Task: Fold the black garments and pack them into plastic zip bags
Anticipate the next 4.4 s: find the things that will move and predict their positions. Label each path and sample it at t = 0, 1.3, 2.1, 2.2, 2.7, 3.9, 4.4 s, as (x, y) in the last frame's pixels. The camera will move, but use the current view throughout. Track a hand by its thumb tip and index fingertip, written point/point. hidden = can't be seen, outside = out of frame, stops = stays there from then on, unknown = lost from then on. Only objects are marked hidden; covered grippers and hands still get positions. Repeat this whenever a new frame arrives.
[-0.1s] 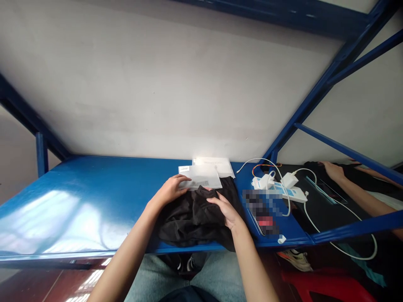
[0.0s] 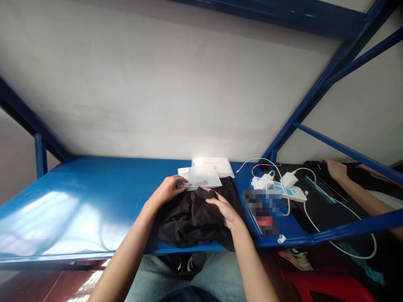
black garment: (205, 206) (209, 200) (214, 198) (213, 198) (214, 188) (212, 184) (207, 181)
left hand: (186, 188)/(189, 183) (194, 191)/(197, 186) (202, 193)/(203, 194) (201, 191)/(201, 194) (199, 190)/(203, 189) (200, 193)/(202, 194) (203, 201)/(204, 202)
right hand: (208, 200)/(204, 188) (214, 196)/(214, 181) (213, 192)/(217, 180) (210, 193)/(217, 180) (212, 183)/(219, 176) (210, 185)/(215, 176) (213, 178)/(213, 175)

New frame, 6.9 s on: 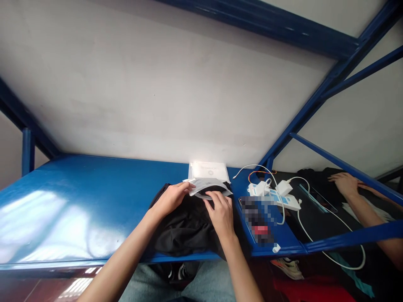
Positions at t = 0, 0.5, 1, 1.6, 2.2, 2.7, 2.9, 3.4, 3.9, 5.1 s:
frosted plastic zip bag: (208, 186) (207, 186) (208, 186) (200, 186) (178, 176) (162, 168) stops
left hand: (186, 190)/(194, 189) (185, 190)/(191, 190) (191, 193)/(193, 195) (176, 182)/(183, 184) (163, 171)/(164, 171) (161, 175)/(163, 167) (162, 176)/(162, 167) (153, 178)/(148, 167) (178, 222)/(184, 204) (183, 207)/(189, 206)
right hand: (203, 200)/(204, 195) (211, 200)/(208, 198) (190, 197)/(190, 196) (224, 195)/(224, 197) (191, 183)/(181, 170) (160, 184)/(160, 169) (161, 182)/(163, 168) (180, 177)/(182, 163) (217, 213)/(218, 197) (241, 214)/(228, 210)

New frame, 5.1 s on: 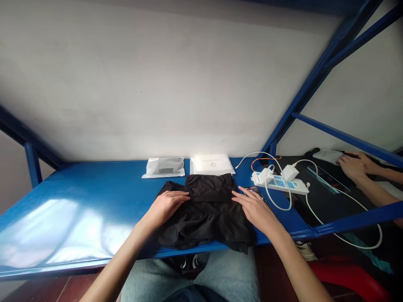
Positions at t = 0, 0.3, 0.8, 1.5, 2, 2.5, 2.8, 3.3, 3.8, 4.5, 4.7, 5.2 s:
black garment: (203, 220) (203, 220) (202, 228) (204, 216) (197, 212) (184, 211) (184, 213) (186, 207) (203, 204) (200, 207) stops
left hand: (184, 203)/(190, 201) (173, 251)/(182, 233) (168, 251)/(175, 227) (166, 210)/(169, 213) (170, 202)/(172, 203) (148, 204)/(148, 202) (144, 204)/(146, 201) (139, 203)/(142, 199) (144, 203)/(147, 201) (168, 208)/(171, 206) (168, 208)/(171, 206) (157, 205)/(157, 200)
right hand: (245, 204)/(231, 201) (244, 249)/(233, 227) (250, 247)/(238, 234) (248, 214)/(240, 210) (222, 215)/(216, 212) (211, 213)/(206, 204) (143, 220)/(149, 201) (162, 201)/(159, 200) (215, 213)/(209, 209) (172, 216)/(184, 192) (171, 224)/(182, 192) (180, 215)/(172, 193)

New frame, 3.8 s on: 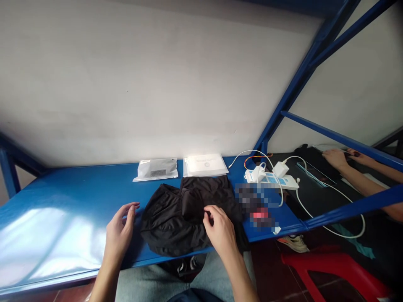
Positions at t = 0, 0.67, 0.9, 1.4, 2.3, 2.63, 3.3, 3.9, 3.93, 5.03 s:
black garment: (196, 206) (193, 209) (193, 211) (193, 209) (215, 208) (224, 201) (218, 207) (217, 204) stops
frosted plastic zip bag with logo: (205, 164) (205, 164) (205, 164) (205, 164) (205, 164) (205, 164) (205, 164) (207, 164) (206, 164) (199, 181)
left hand: (136, 208)/(138, 206) (161, 212)/(164, 210) (161, 212)/(164, 210) (149, 210)/(149, 204) (190, 203)/(187, 198) (225, 202)/(212, 181) (211, 189)/(210, 171) (200, 168)/(202, 169) (199, 167)/(202, 168) (201, 196)/(204, 195)
right hand: (210, 214)/(204, 210) (165, 220)/(177, 195) (164, 228)/(175, 194) (174, 218)/(165, 196) (232, 203)/(228, 191) (236, 201)/(232, 193) (226, 201)/(227, 185) (219, 203)/(224, 185) (219, 204)/(224, 185) (224, 196)/(233, 183)

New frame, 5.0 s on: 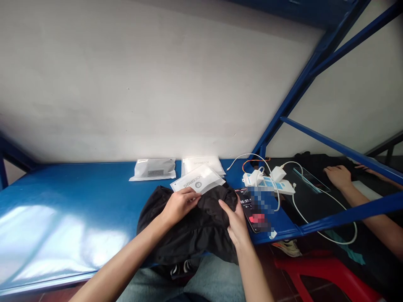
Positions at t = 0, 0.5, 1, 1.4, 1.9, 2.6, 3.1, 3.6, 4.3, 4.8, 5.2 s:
black garment: (214, 205) (212, 203) (209, 202) (205, 201) (203, 202) (194, 198) hidden hidden hidden hidden hidden
frosted plastic zip bag with logo: (197, 182) (194, 185) (194, 186) (191, 188) (189, 190) (187, 192) (187, 192) (195, 194) (192, 194) (189, 194) (186, 196)
left hand: (199, 197)/(202, 196) (201, 200)/(203, 201) (196, 207)/(188, 207) (184, 215)/(185, 218) (187, 220)/(187, 222) (187, 221)/(186, 222) (187, 225)/(188, 226) (182, 223)/(179, 218) (174, 216)/(176, 221) (166, 216)/(168, 220) (160, 211)/(164, 209)
right hand: (222, 199)/(231, 186) (211, 198)/(222, 187) (214, 206)/(222, 192) (212, 204)/(217, 192) (206, 202)/(213, 190) (200, 193)/(203, 187) (198, 189)/(197, 186) (211, 201)/(212, 195) (202, 204)/(202, 203) (212, 201)/(205, 195) (209, 212)/(203, 206)

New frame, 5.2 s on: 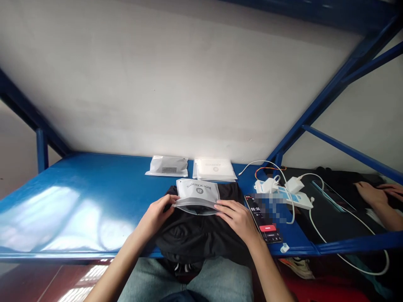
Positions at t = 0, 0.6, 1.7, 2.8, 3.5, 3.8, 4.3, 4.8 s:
left hand: (172, 207)/(177, 205) (170, 205)/(178, 206) (173, 207)/(182, 205) (171, 208)/(181, 207) (163, 205)/(174, 203) (169, 205)/(173, 209) (187, 203)/(201, 192) (175, 204)/(190, 195)
right hand: (219, 214)/(213, 207) (228, 207)/(223, 210) (216, 222)/(210, 216) (206, 213)/(204, 209) (215, 209)/(212, 211) (227, 215)/(223, 217) (215, 209)/(201, 193) (224, 213)/(207, 197)

